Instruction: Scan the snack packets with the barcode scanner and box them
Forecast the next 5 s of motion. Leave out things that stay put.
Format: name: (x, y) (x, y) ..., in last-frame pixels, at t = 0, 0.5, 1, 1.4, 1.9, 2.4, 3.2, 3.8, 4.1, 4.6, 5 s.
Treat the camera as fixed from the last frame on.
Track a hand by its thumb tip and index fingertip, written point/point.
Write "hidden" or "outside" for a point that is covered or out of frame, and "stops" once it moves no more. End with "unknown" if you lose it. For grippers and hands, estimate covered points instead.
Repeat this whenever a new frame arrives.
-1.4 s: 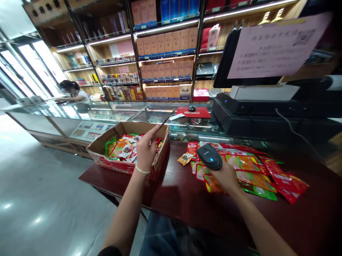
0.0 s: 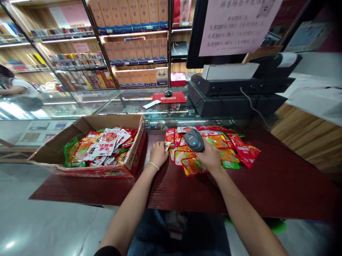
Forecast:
black barcode scanner: (194, 141) (191, 145) (183, 153) (187, 149) (192, 146) (198, 138) (242, 131) (235, 134) (231, 123) (199, 141) (199, 141)
small orange and white snack packet: (168, 145) (167, 141) (163, 139) (164, 140) hidden hidden (104, 135) stops
long red snack packet: hidden hidden hidden hidden hidden hidden (217, 128) (213, 129) (186, 127) (177, 134) (177, 135)
left hand: (166, 151)/(165, 145) (167, 139)/(165, 137) (162, 138)/(160, 136) (166, 139)/(162, 138) (122, 130)/(125, 122) (137, 137)/(141, 130) (210, 133)/(213, 126) (206, 129)/(206, 130) (178, 130)/(180, 130) (170, 136)/(171, 134) (171, 137)/(173, 135)
right hand: (194, 148)/(198, 141) (191, 152)/(195, 142) (186, 159)/(185, 147) (189, 156)/(189, 145) (192, 152)/(194, 143) (197, 145)/(202, 136) (239, 139)/(242, 136) (235, 140)/(237, 135) (224, 132)/(231, 124) (201, 148)/(201, 137) (202, 149)/(202, 140)

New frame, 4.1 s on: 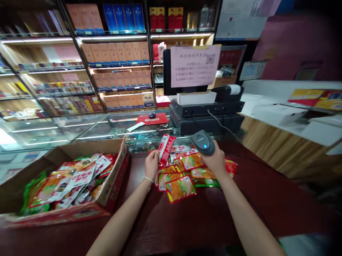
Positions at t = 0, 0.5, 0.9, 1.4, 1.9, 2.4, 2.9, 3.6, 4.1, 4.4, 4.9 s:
black barcode scanner: (203, 143) (180, 162) (180, 162) (179, 157) (142, 160) (179, 154) (190, 156) (189, 158) (185, 161) (174, 174) (170, 181)
long red snack packet: (166, 149) (159, 156) (159, 158) (144, 139) (78, 175) stops
red-edged orange snack packet: (181, 189) (181, 189) (181, 189) (181, 189) (181, 189) (181, 189) (183, 190) (158, 162) (153, 159) (151, 158) (149, 160)
left hand: (159, 152)/(162, 151) (152, 159)/(154, 157) (153, 159)/(155, 157) (133, 147)/(137, 142) (72, 171)/(77, 164) (149, 171)/(153, 164) (184, 202)/(181, 182) (155, 162)/(151, 158) (143, 157)/(157, 157) (144, 159)/(152, 156) (141, 157)/(149, 155)
right hand: (199, 152)/(204, 143) (182, 169)/(182, 158) (183, 170)/(183, 160) (178, 165)/(178, 154) (145, 168)/(145, 160) (179, 163)/(181, 152) (191, 164)/(194, 156) (188, 165)/(191, 157) (186, 169)/(187, 160) (178, 182)/(173, 166) (175, 187)/(168, 173)

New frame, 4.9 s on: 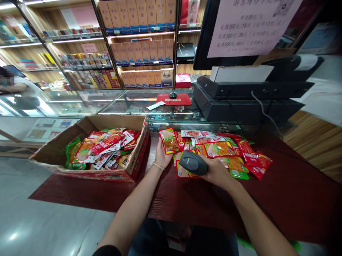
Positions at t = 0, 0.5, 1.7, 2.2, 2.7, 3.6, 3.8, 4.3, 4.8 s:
black barcode scanner: (193, 164) (199, 151) (213, 140) (212, 142) (206, 146) (207, 145) (204, 148) (204, 146) (191, 140)
red-edged orange snack packet: (169, 141) (166, 118) (115, 138) (115, 138) (115, 138) (115, 138) (115, 138) (115, 138) hidden
red-edged orange snack packet: (186, 170) (186, 170) (194, 167) (187, 154) (172, 137) (171, 135) (171, 136) (172, 136) (123, 127)
left hand: (163, 136)/(171, 135) (164, 127)/(164, 117) (192, 178)/(192, 159) (183, 153)/(181, 148) (168, 139)/(173, 136) (175, 140)/(177, 140) (176, 142)/(175, 142) (178, 141)/(176, 143) (117, 137)/(122, 121)
right hand: (197, 170)/(191, 156) (202, 159)/(200, 149) (214, 149)/(217, 138) (211, 150)/(216, 141) (207, 153)/(208, 146) (206, 153)/(209, 145) (205, 156)/(207, 145) (206, 155)/(208, 147) (191, 148)/(194, 139)

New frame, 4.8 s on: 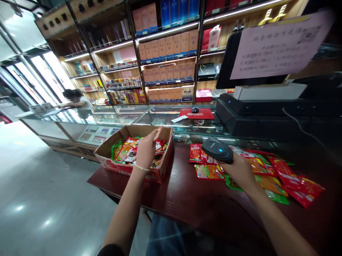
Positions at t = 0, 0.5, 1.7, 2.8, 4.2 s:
black barcode scanner: (217, 151) (210, 148) (262, 153) (229, 159) (226, 146)
red-edged orange snack packet: (157, 135) (146, 145) (146, 145) (146, 145) hidden
red-edged orange snack packet: hidden hidden (209, 147) (197, 149) (139, 147)
left hand: (155, 142)/(160, 130) (166, 150)/(169, 143) (211, 152)/(210, 152) (198, 152)/(196, 152) (197, 152)/(200, 147)
right hand: (217, 158)/(219, 150) (213, 157)/(215, 148) (262, 161)/(267, 156) (233, 168)/(233, 161) (228, 154)/(232, 148)

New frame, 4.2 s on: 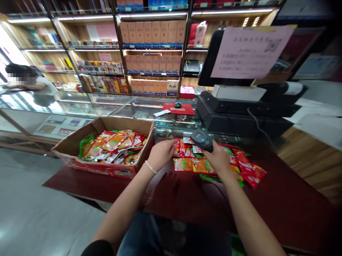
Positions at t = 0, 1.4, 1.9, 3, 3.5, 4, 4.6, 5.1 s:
black barcode scanner: (202, 140) (253, 149) (235, 147) (203, 156) (206, 149) (186, 143) (208, 144) (230, 146)
long red snack packet: hidden (225, 150) (182, 143) (169, 142) (178, 129) (131, 155) stops
white packet of dark snack: (222, 151) (222, 151) (222, 151) (222, 151) (222, 151) (222, 151) (222, 151) (212, 156)
left hand: (176, 146)/(178, 141) (219, 149)/(220, 150) (180, 142)/(181, 146) (179, 146)/(175, 144) (177, 137)/(176, 131) (119, 138)/(120, 135) (179, 146)/(181, 142) (200, 157)/(208, 152)
right hand: (203, 148)/(206, 142) (250, 156)/(257, 152) (233, 154)/(237, 148) (206, 163)/(204, 153) (206, 155)/(208, 148) (185, 151)/(188, 142) (208, 151)/(211, 145) (229, 153)/(235, 149)

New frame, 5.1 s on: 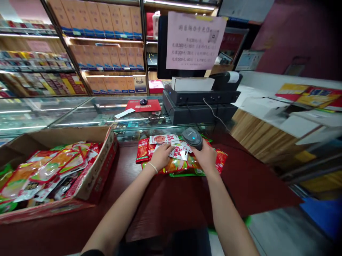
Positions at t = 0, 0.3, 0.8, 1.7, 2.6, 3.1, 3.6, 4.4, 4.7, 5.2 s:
black barcode scanner: (192, 138) (190, 138) (175, 148) (170, 153) (141, 147) (165, 146) (192, 148) (181, 158) (173, 164) (173, 162)
white packet of dark snack: (178, 152) (169, 153) (143, 147) (139, 145) (82, 169) stops
red-edged orange snack packet: (176, 166) (176, 166) (176, 166) (176, 166) (176, 166) (176, 166) (180, 163) (150, 144) stops
left hand: (168, 156)/(175, 148) (164, 156)/(166, 153) (142, 151)/(142, 148) (140, 151)/(138, 146) (54, 167)/(60, 159) (120, 160)/(125, 152) (180, 173)/(178, 158) (148, 147)/(147, 144) (151, 149)/(148, 145) (151, 148)/(148, 144)
right hand: (192, 146)/(197, 141) (189, 146)/(194, 142) (175, 156)/(180, 144) (173, 160)/(173, 151) (141, 157)/(146, 147) (166, 154)/(169, 144) (190, 156)/(196, 150) (183, 165)/(185, 157) (179, 170)/(178, 162) (179, 168)/(177, 159)

